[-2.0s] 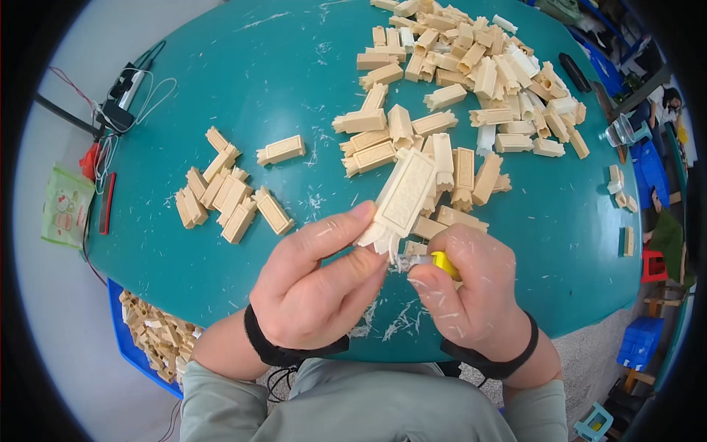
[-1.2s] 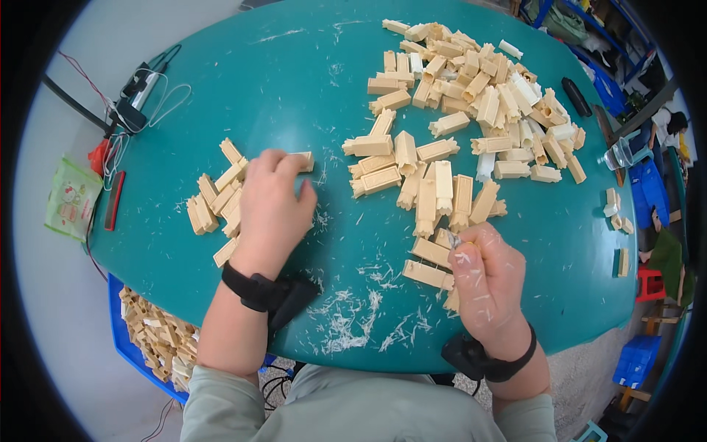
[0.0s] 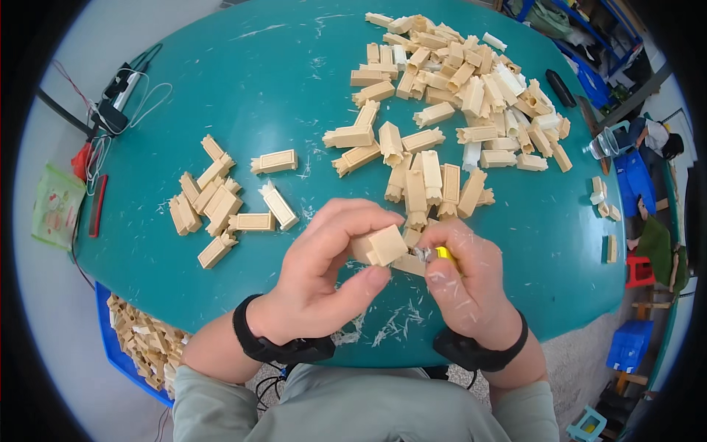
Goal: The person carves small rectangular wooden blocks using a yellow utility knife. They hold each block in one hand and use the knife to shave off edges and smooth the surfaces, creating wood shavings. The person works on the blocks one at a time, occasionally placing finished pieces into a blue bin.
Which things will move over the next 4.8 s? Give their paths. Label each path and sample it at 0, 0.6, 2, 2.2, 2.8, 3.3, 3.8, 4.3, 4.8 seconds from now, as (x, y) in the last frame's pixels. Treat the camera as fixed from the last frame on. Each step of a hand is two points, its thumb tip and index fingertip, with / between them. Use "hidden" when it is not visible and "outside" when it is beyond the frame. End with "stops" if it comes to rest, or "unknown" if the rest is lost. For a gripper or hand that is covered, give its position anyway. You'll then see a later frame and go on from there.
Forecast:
yellow utility knife: (441, 253) (431, 268) (433, 264) (438, 258) (440, 262) (438, 272) (431, 226) (420, 226) (439, 252)
tan carved block: (378, 246) (366, 253) (370, 263) (382, 273) (363, 255) (380, 264) (374, 314) (381, 251) (371, 244)
left hand: (386, 276)/(393, 226) (380, 276)/(362, 231) (383, 283)/(367, 242) (393, 303)/(390, 273) (379, 287)/(374, 225) (380, 288)/(370, 237) (350, 306)/(347, 273) (345, 251)/(359, 219) (377, 268)/(358, 219)
right hand: (409, 272)/(423, 253) (397, 280)/(426, 271) (396, 276)/(432, 267) (406, 261)/(437, 257) (407, 277)/(434, 267) (398, 291)/(435, 271) (404, 230)/(436, 235) (408, 220)/(421, 235) (408, 256)/(430, 260)

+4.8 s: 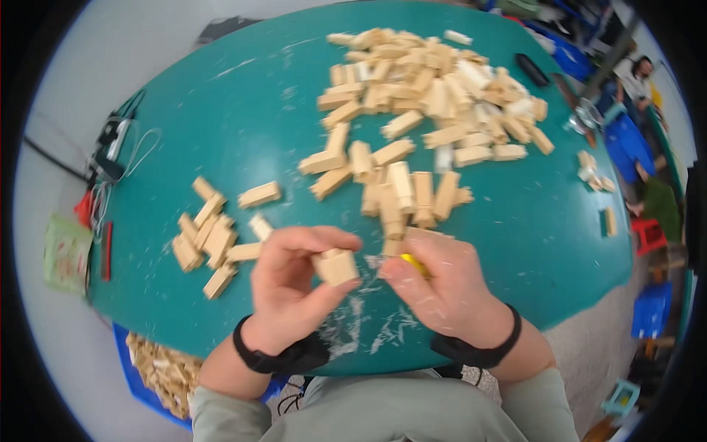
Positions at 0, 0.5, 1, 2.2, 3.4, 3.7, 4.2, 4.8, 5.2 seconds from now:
yellow utility knife: (411, 262) (406, 274) (408, 270) (419, 263) (405, 270) (400, 280) (400, 280) (409, 261) (404, 244)
tan carved block: (335, 266) (351, 277) (350, 275) (336, 253) (372, 243) (362, 237) (358, 234) (336, 246) (289, 217)
left hand: (355, 284)/(328, 244) (356, 282)/(341, 271) (357, 281)/(341, 269) (328, 247)/(318, 220) (351, 282)/(338, 269) (350, 283)/(338, 278) (347, 283)/(335, 282) (337, 259)/(317, 247) (300, 217)/(283, 189)
right hand: (378, 271)/(406, 270) (372, 285)/(406, 280) (374, 281)/(407, 279) (377, 280)/(390, 252) (375, 286)/(397, 276) (367, 297)/(396, 286) (365, 294)/(397, 283) (383, 271)/(405, 269) (402, 253)/(410, 257)

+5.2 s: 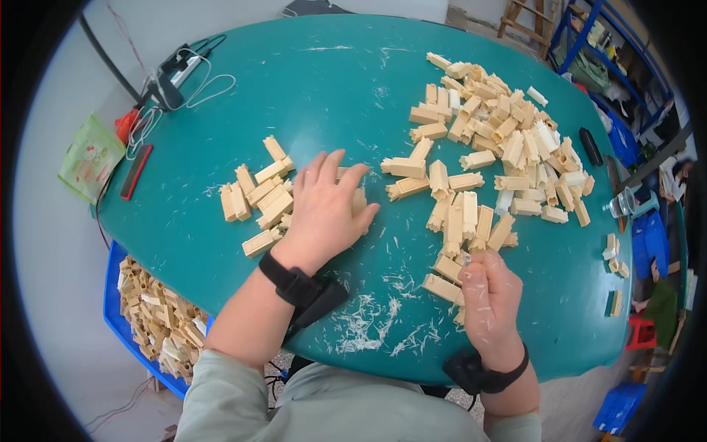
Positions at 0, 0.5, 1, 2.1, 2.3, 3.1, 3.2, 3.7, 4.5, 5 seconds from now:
yellow utility knife: (466, 260) hidden hidden hidden hidden (495, 315) (512, 311) (537, 256) (523, 236) (523, 246)
small bunch of tan blocks: (265, 197) (280, 198) (278, 203) hidden hidden hidden hidden hidden hidden hidden
left hand: (368, 205)/(363, 174) (321, 205)/(308, 155) (329, 226)/(308, 170) (161, 346)/(155, 333) (159, 298)/(152, 286) (478, 294)/(466, 296) (466, 283)/(453, 284) (443, 304)/(471, 293) (454, 315)/(487, 311) (466, 298)/(495, 276)
right hand: (465, 266)/(465, 272) (475, 257)/(470, 267) (481, 247)/(472, 264) (500, 233)/(485, 254) (485, 246)/(475, 256) (487, 316)/(509, 306) (502, 312)/(521, 302) (526, 249)/(526, 247) (518, 228)/(515, 233) (518, 239)/(515, 245)

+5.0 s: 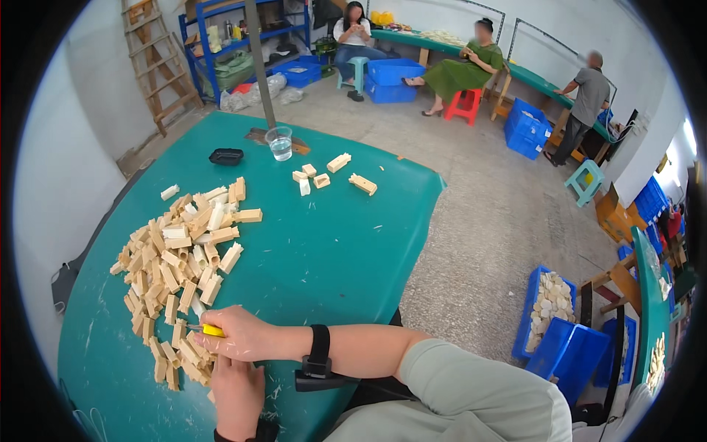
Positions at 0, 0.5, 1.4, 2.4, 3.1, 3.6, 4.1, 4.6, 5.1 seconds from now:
yellow utility knife: (212, 330) (201, 368) (210, 384) (221, 393) (221, 392) (220, 387) (217, 382) (225, 398) (225, 396)
cream carved block: hidden (204, 390) (215, 401) (213, 413) (220, 412) (221, 410) (215, 413) (218, 412) (222, 413)
left hand: (257, 376)/(242, 350) (209, 402)/(172, 375) (210, 413)/(191, 391) (214, 413)/(181, 412) (221, 412)/(188, 410) (227, 414)/(197, 408) (213, 412)/(190, 396) (217, 417)/(190, 406) (220, 419)/(196, 410)
right hand: (198, 341)/(212, 335) (194, 384)/(188, 372) (212, 403)/(209, 388) (219, 411)/(220, 395) (218, 410)/(223, 394) (215, 400)/(221, 385) (213, 401)/(225, 387) (225, 420)/(229, 400) (226, 419)/(228, 395)

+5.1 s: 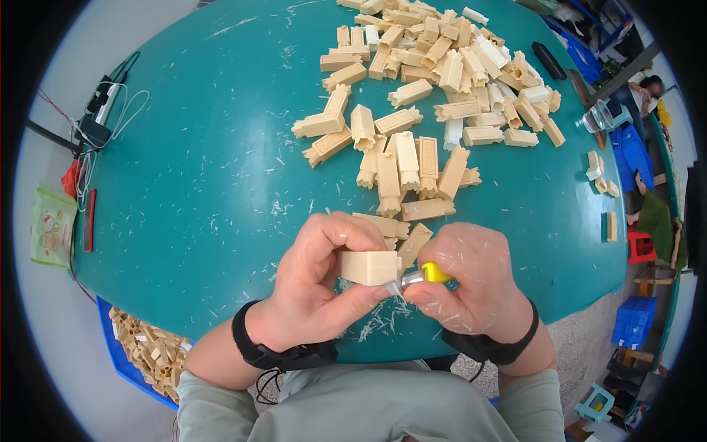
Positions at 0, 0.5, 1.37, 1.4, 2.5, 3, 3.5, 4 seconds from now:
yellow utility knife: (432, 272) (434, 266) (439, 270) (440, 267) (439, 251) (422, 233) (421, 238) (438, 261)
cream carved block: (369, 266) (368, 264) (371, 279) (371, 279) (382, 274) (363, 264) (355, 255) (374, 271)
right hand: (396, 297)/(430, 270) (399, 289)/(432, 262) (404, 292)/(437, 269) (404, 291)/(438, 268) (395, 269)/(417, 256) (396, 240)/(419, 240) (401, 245)/(408, 238) (403, 276)/(434, 265)

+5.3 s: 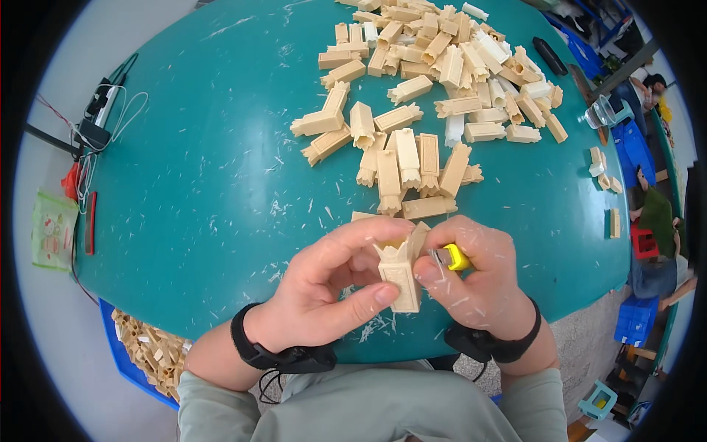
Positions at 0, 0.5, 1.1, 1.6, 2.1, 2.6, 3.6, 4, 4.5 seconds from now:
yellow utility knife: (454, 257) (453, 252) (469, 261) (433, 264) (428, 268) (428, 262) (450, 211) stops
cream carved block: (401, 271) (376, 264) (399, 239) (387, 214) (390, 212) (384, 211) (255, 219) (276, 209) (276, 220)
left hand: (393, 293)/(392, 206) (391, 288)/(356, 243) (374, 269)/(370, 230) (368, 264)/(363, 253) (363, 262)/(367, 257) (368, 268)/(365, 257) (246, 217)/(252, 196) (276, 222)/(281, 189) (366, 255)/(387, 234)
right hand: (410, 276)/(427, 250) (408, 279)/(425, 245) (413, 266)/(430, 229) (402, 285)/(423, 263) (393, 288)/(417, 269) (391, 277)/(421, 260) (451, 221)/(446, 226) stops

